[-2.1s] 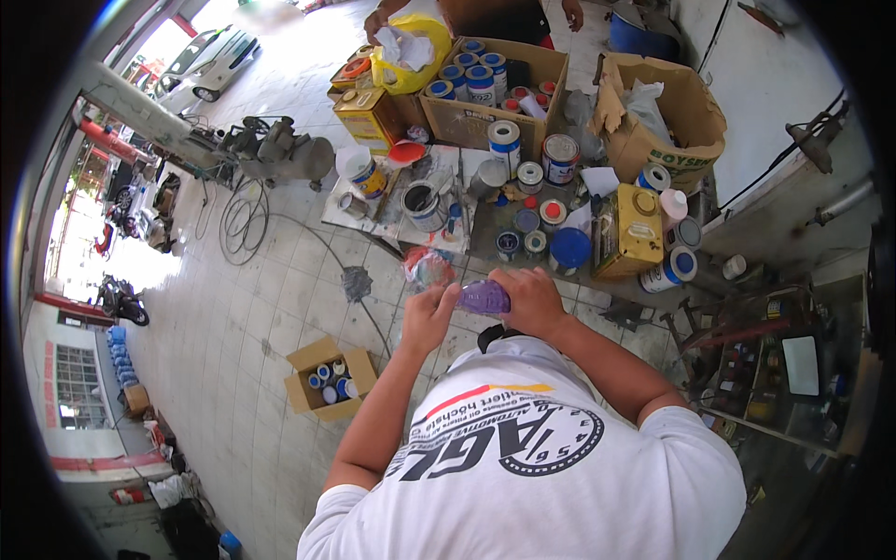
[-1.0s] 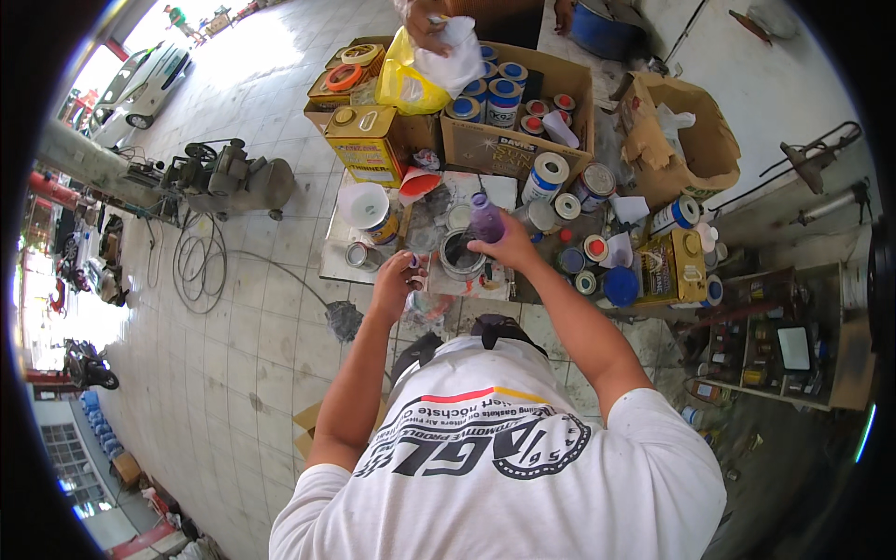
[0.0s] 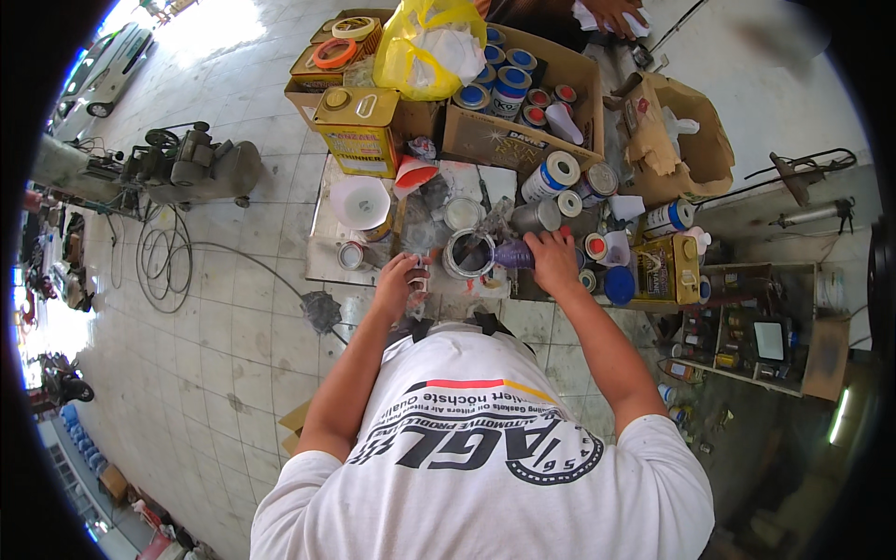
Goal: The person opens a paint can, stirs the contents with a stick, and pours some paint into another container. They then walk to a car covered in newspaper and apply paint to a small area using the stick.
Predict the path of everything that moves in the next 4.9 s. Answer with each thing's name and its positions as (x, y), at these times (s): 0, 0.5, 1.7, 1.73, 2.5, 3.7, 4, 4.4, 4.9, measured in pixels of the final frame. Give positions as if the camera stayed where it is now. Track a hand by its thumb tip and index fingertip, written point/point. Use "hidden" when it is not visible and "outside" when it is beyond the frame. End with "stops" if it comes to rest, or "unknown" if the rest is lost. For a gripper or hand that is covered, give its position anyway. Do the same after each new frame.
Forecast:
small bottle cap: (421, 262) (421, 264) (436, 257) (436, 257) (436, 256) (435, 256) (436, 257) (434, 258) (450, 261)
left hand: (413, 258)/(418, 261) (416, 262)/(420, 262) (432, 262)/(437, 257) (432, 262)/(437, 256) (435, 262)/(439, 254) (432, 262)/(437, 255) (432, 263)/(437, 256) (433, 263)/(436, 254) (453, 269)/(451, 257)
right hand: (538, 261)/(528, 240) (542, 260)/(531, 242) (538, 255)/(525, 237) (538, 255)/(525, 238) (540, 254)/(526, 236) (539, 255)/(527, 238) (540, 256)/(528, 240) (530, 275)/(526, 246) (511, 283)/(517, 251)

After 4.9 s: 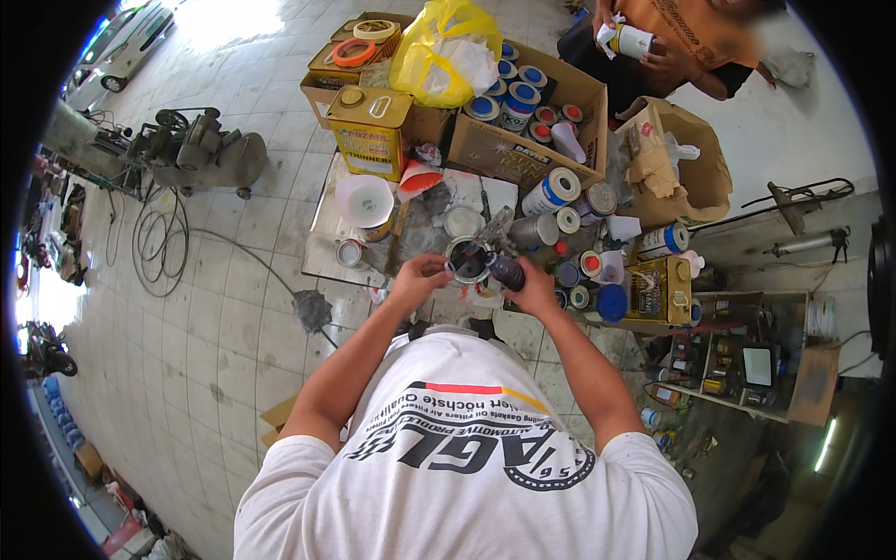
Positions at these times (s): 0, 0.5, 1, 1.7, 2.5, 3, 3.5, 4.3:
purple plastic bottle: (507, 272) (494, 283) (502, 331) (593, 425) (674, 443) (709, 408) (720, 398) (721, 394)
small bottle cap: (448, 266) (467, 273) (485, 311) (584, 412) (674, 429) (714, 399) (718, 396) hidden
left hand: (450, 274)/(449, 262) (466, 273)/(462, 270) (490, 309)/(467, 316) (596, 401)/(571, 415) (680, 430)/(667, 427) (717, 399)/(709, 397) (724, 391)/(712, 400) (724, 391)/(711, 400)
right hand: (505, 294)/(514, 263) (503, 299)/(505, 273) (514, 348)/(521, 328) (599, 432)/(607, 423) (673, 454)/(682, 447) (707, 414)/(715, 406) (719, 401)/(727, 393) (717, 399)/(727, 391)

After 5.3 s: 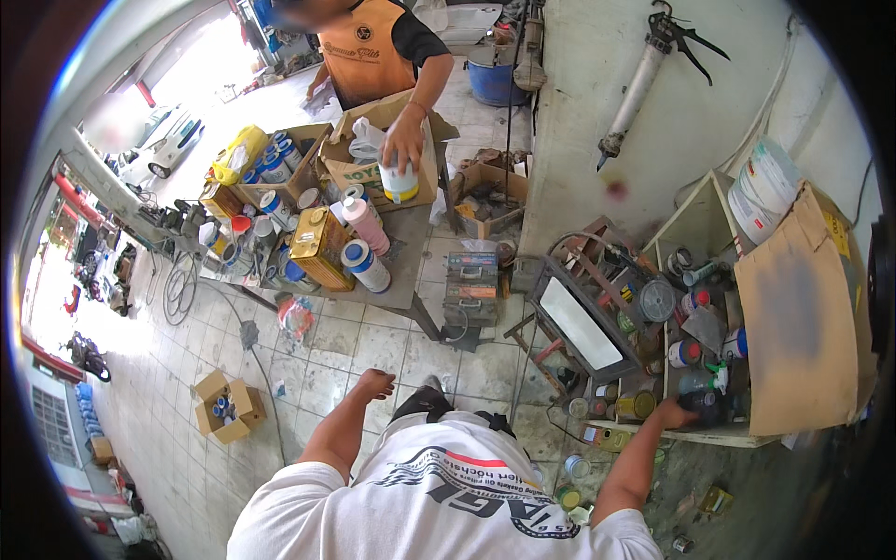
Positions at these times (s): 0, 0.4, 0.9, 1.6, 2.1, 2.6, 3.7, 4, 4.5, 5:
small dark paint can: hidden hidden hidden hidden hidden hidden (357, 389) (243, 372) (214, 327) (213, 293)
round dark can lid: hidden hidden hidden hidden hidden hidden (369, 396) (242, 363) (215, 315) (214, 284)
left hand: (395, 375)/(393, 380) (404, 370)/(403, 378) (405, 376)/(404, 385) (387, 399)/(388, 400) (387, 377)/(390, 385) (394, 386)/(396, 394) (367, 409)/(363, 359) (253, 407)/(267, 356) (218, 342)/(221, 325) (199, 315)/(200, 308)
right hand: (679, 392)/(700, 411) (682, 387)/(699, 418) (687, 346)/(718, 356) (626, 326)/(661, 322) (634, 334)/(668, 330) (660, 344)/(695, 341) (351, 403)/(389, 364) (229, 399)/(241, 331) (202, 339)/(220, 303) (210, 285)/(216, 277)

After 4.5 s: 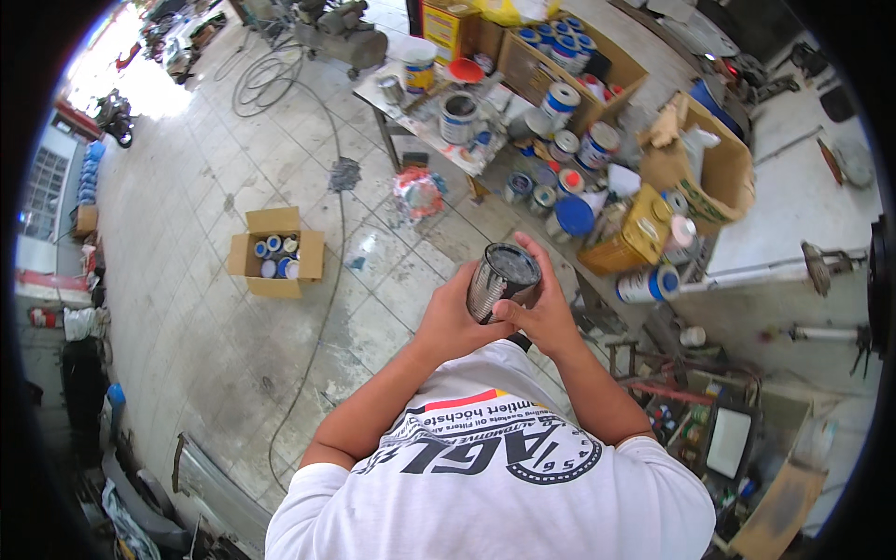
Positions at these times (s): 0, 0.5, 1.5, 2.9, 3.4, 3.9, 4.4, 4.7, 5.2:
small dark paint can: (501, 284) (451, 176) (343, 79) (349, 90) (360, 54) (377, 33) (377, 39) (352, 40) (326, 46)
round dark can lid: (512, 265) (458, 162) (344, 78) (348, 89) (360, 52) (376, 32) (377, 38) (351, 39) (326, 45)
screwdriver: hidden hidden hidden hidden (568, 40) (418, 10) (402, 15) (365, 18) (368, 26)
left hand: (516, 327)/(496, 274) (399, 192)/(394, 174) (341, 94)/(344, 71) (363, 98)/(346, 79) (371, 58)/(360, 44) (377, 46)/(384, 16) (372, 56)/(383, 24) (346, 55)/(358, 24) (318, 62)/(338, 33)
right hand: (490, 310)/(517, 240) (454, 162)/(455, 148) (572, 94)/(570, 98) (544, 105)/(543, 99) (555, 38)/(564, 25) (424, 12)/(425, 3) (404, 18)/(408, 11) (371, 15)/(376, 10) (353, 29)/(363, 28)

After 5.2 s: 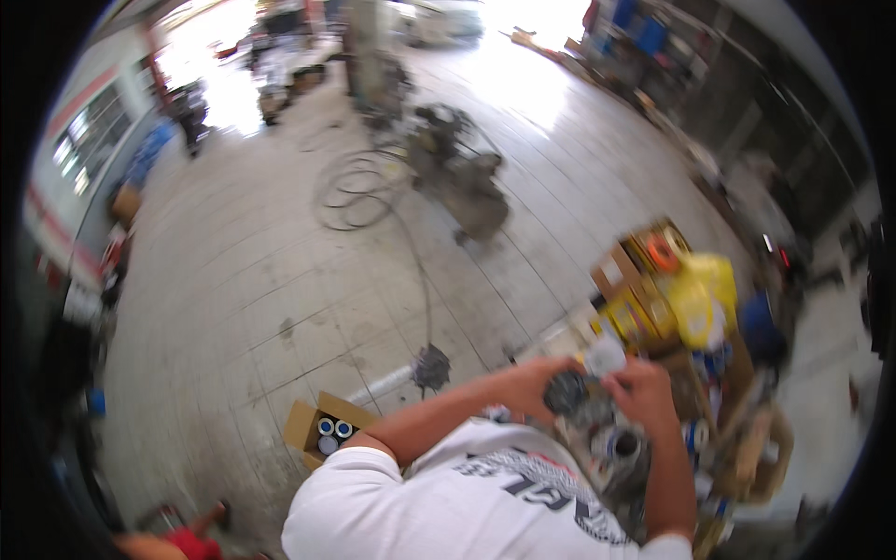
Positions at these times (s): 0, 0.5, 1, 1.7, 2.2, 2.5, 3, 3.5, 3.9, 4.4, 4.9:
small dark paint can: (566, 393) (578, 411) (617, 411) (668, 455) (668, 464) (678, 469) (673, 471) (648, 478) (640, 464) (643, 460) (647, 459)
round dark can lid: (566, 391) (579, 409) (617, 408) (676, 453) (693, 467) (715, 457) (704, 449) (633, 392) (630, 398) (635, 403) (641, 410)
screwdriver: (622, 392) (622, 409) (614, 437) (657, 466) (669, 479) (677, 487) (673, 490) hidden hidden hidden hidden
left hand: (553, 421)/(583, 375) (565, 437)/(596, 393) (612, 436)/(636, 390) (662, 471)/(686, 440) (677, 486)/(698, 457) (703, 459)/(713, 438) (702, 423)/(711, 430) (626, 360)/(642, 380) (622, 366)/(638, 388) (628, 371)/(641, 393) (637, 380)/(647, 400)
right hand: (604, 386)/(612, 383) (610, 411)/(615, 408) (588, 435)/(628, 398) (642, 452)/(673, 450) (648, 460)/(673, 463) (653, 460)/(682, 469) (651, 463)/(679, 472) (629, 476)/(655, 480) (624, 472)/(656, 464) (629, 472)/(659, 458) (632, 470)/(663, 456)

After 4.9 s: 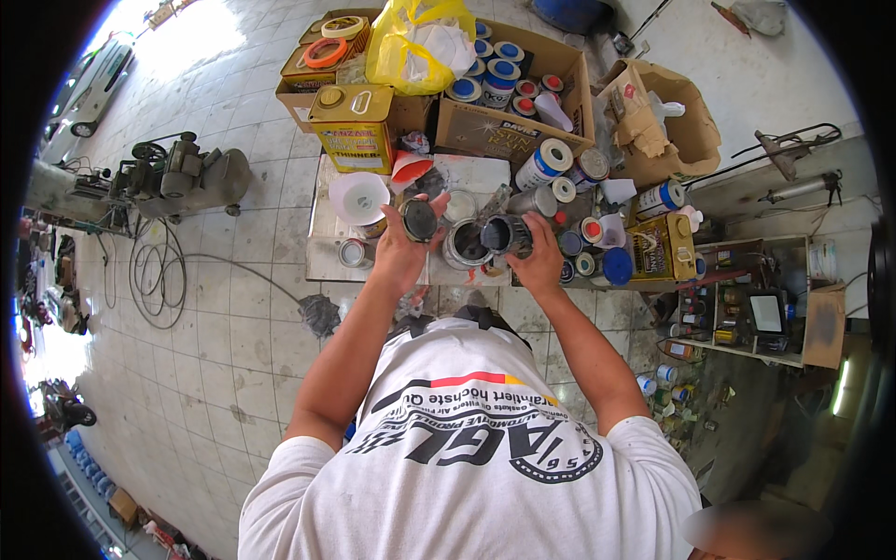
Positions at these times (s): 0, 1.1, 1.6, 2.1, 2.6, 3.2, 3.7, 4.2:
small dark paint can: (508, 235) (506, 239) (512, 246) (516, 240) (531, 257) (548, 246) (542, 237) (542, 237)
round dark can lid: (419, 220) (494, 232) (508, 239) (518, 233) (535, 252) (548, 244) (542, 236) (542, 236)
screwdriver: hidden hidden hidden hidden hidden (547, 322) (499, 284) hidden
left hand: (377, 203)/(426, 196) (501, 265)/(502, 202) (498, 269)/(507, 227) (511, 265)/(513, 241) (528, 280)/(530, 267) (539, 267)/(544, 259) (495, 285)/(488, 277) (479, 271)/(447, 227)
right hand: (509, 254)/(524, 217) (494, 259)/(522, 222) (493, 264)/(521, 229) (498, 258)/(526, 239) (512, 275)/(539, 263) (536, 315)/(548, 304) (501, 302)/(504, 284) (501, 238)/(508, 226)

